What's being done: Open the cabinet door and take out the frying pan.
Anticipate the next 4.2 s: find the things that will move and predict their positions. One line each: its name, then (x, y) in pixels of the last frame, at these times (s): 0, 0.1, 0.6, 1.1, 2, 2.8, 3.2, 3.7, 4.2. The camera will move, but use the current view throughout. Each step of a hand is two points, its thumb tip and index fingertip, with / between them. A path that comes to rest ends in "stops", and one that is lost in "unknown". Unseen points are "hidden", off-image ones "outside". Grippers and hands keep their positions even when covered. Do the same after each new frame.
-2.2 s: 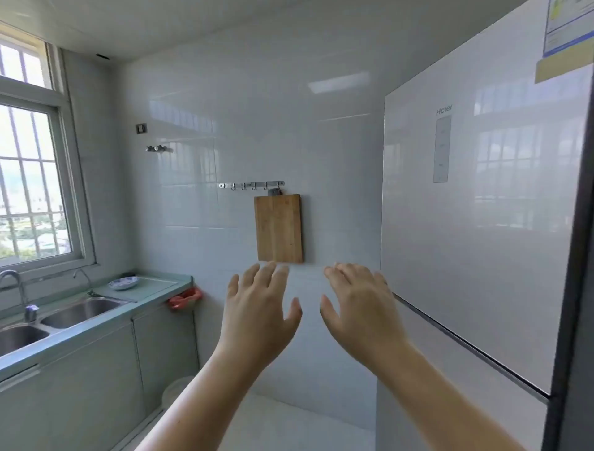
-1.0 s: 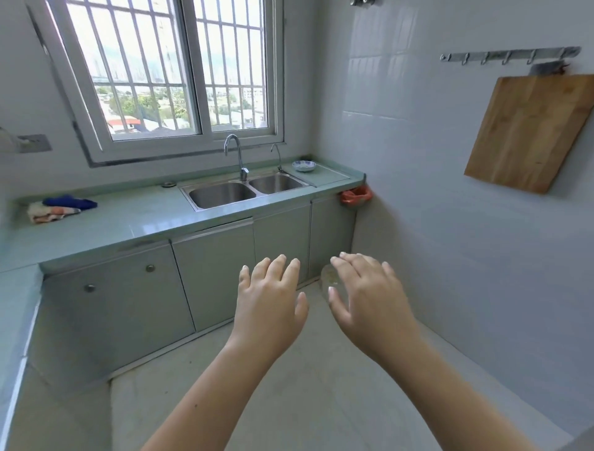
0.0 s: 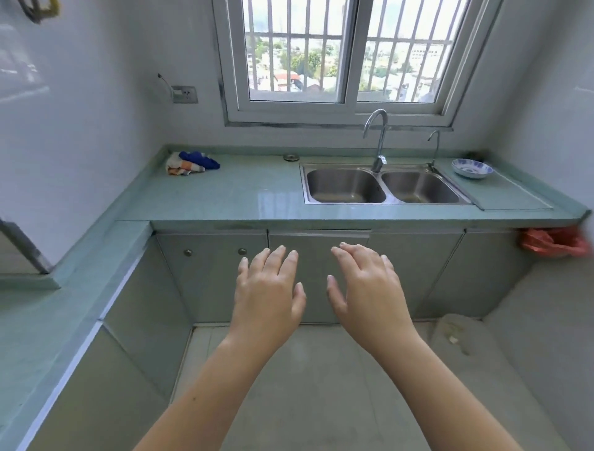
gray-green cabinet door: (102, 400) (102, 400) (102, 400) (102, 400) (102, 400) (74, 411) (91, 398) (114, 402) (135, 443)
left hand: (296, 297)/(288, 269) (279, 286)/(272, 259) (171, 255)/(164, 237) (101, 304)/(87, 292) (40, 435)/outside (27, 426)/(5, 444) (36, 423)/(16, 436) (57, 427)/(32, 443) outside
right hand: (332, 286)/(338, 258) (315, 277)/(320, 249) (196, 240)/(197, 223) (110, 269)/(109, 265) (30, 411)/(10, 420) (7, 430)/outside (9, 430)/outside (14, 427)/outside (70, 422)/(35, 430)

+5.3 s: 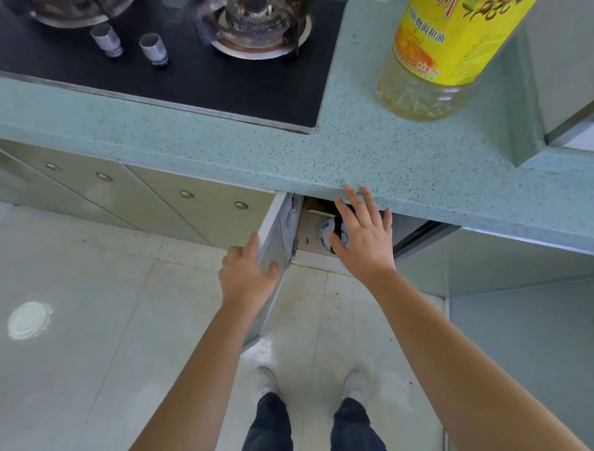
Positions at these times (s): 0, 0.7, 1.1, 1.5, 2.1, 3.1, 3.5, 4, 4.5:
gray-green cabinet door: (268, 274) (266, 252) stops
black frying pan: (332, 206) (332, 206) (332, 206) (332, 206) (344, 205) (342, 209) (341, 220) (345, 230) (359, 265)
left hand: (272, 261)/(255, 231) (328, 276)/(318, 255) (324, 259)/(317, 243) (329, 237)/(322, 227) (340, 236)/(336, 223) (339, 242)/(338, 224) (339, 252)/(341, 236) (346, 274)/(348, 259) (364, 331)/(365, 308)
right hand: (330, 229)/(336, 196) (344, 260)/(342, 240) (337, 245)/(339, 230) (337, 228)/(341, 221) (335, 224)/(340, 219) (335, 222)/(337, 221) (336, 230)/(338, 231) (340, 248)/(344, 252) (347, 297)/(349, 296)

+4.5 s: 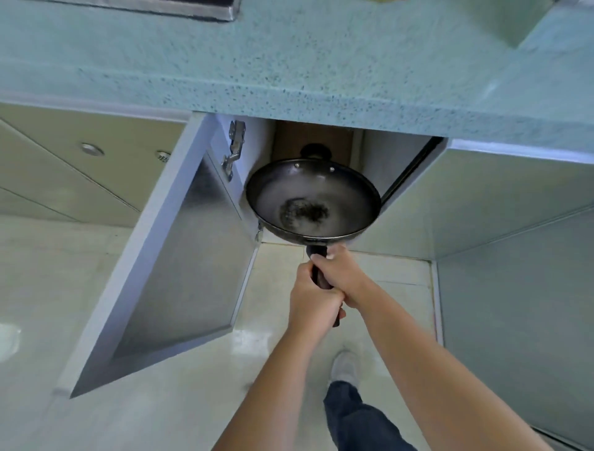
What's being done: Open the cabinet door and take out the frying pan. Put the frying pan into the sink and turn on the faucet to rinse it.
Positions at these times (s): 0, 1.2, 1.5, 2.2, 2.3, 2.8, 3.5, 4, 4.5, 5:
black frying pan: (313, 202) outside hidden hidden hidden hidden hidden hidden hidden hidden
right hand: (311, 258)/(316, 258) outside unknown

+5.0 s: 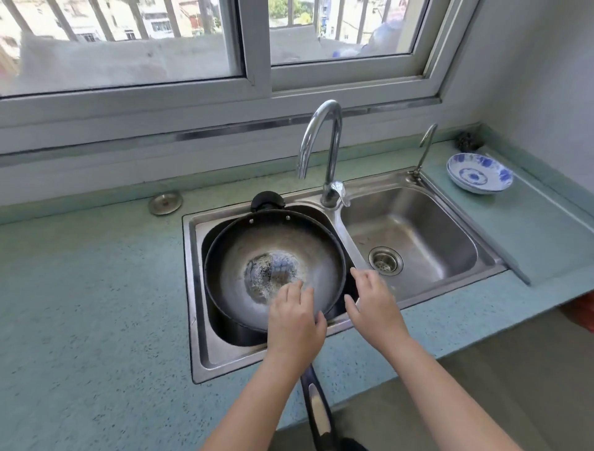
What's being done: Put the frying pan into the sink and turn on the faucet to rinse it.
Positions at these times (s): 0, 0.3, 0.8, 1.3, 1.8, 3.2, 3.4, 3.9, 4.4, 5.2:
black frying pan: (275, 271) (275, 271) (275, 271) (275, 271) (275, 271) (282, 274) (283, 275) (290, 274) stops
left hand: (317, 324)/(309, 305) (338, 272)/(327, 263) (341, 264)/(331, 251) (345, 259)/(335, 253) (338, 279)/(326, 272) (331, 399)/(303, 370) (332, 399)/(308, 373) (340, 401)/(318, 375) (362, 387)/(330, 363) (337, 409)/(315, 379)
right hand: (347, 293)/(353, 266) (360, 257)/(359, 230) (353, 227)/(344, 203) (354, 210)/(349, 201) (354, 237)/(346, 213) (309, 384)/(305, 374) (305, 387)/(301, 385) (311, 387)/(309, 375) (337, 377)/(336, 381) (309, 385)/(312, 373)

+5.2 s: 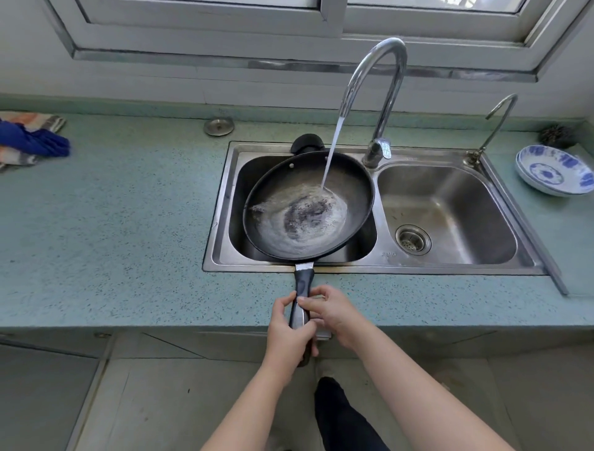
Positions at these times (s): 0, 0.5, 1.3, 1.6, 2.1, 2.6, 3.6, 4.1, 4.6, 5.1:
black frying pan: (308, 207) (306, 208) (307, 207) (308, 204) (307, 204) (309, 198) (321, 183) (336, 177) (333, 176) (318, 174)
left hand: (312, 326)/(301, 296) (335, 315)/(319, 289) (327, 321)/(311, 291) (306, 325)/(295, 297) (300, 315)/(291, 293) (290, 319)/(288, 292) (310, 316)/(307, 289) (314, 306)/(315, 282) (317, 306)/(314, 284) (322, 299)/(315, 275)
right hand: (294, 299)/(301, 293) (313, 298)/(311, 293) (308, 300)/(307, 296) (297, 290)/(287, 295) (294, 290)/(287, 297) (282, 287)/(280, 293) (296, 275)/(299, 278) (305, 264)/(307, 269) (302, 264)/(306, 270) (305, 259)/(299, 263)

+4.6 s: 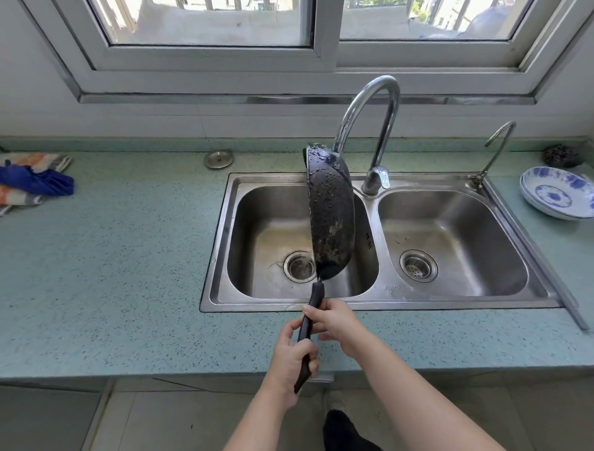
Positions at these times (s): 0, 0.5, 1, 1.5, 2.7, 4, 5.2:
black frying pan: (330, 211) (315, 210) (307, 214) (301, 213) (336, 212) (298, 213) (300, 213)
left hand: (317, 353)/(314, 326) (320, 345)/(313, 318) (309, 329)/(315, 326) (303, 326)/(310, 327) (316, 327)/(315, 316) (305, 326)/(306, 326) (312, 347)/(314, 335)
right hand: (300, 305)/(304, 310) (303, 299)/(297, 304) (297, 303)/(300, 305) (289, 299)/(294, 303) (309, 302)/(303, 306) (282, 297)/(293, 306) (290, 300)/(291, 300)

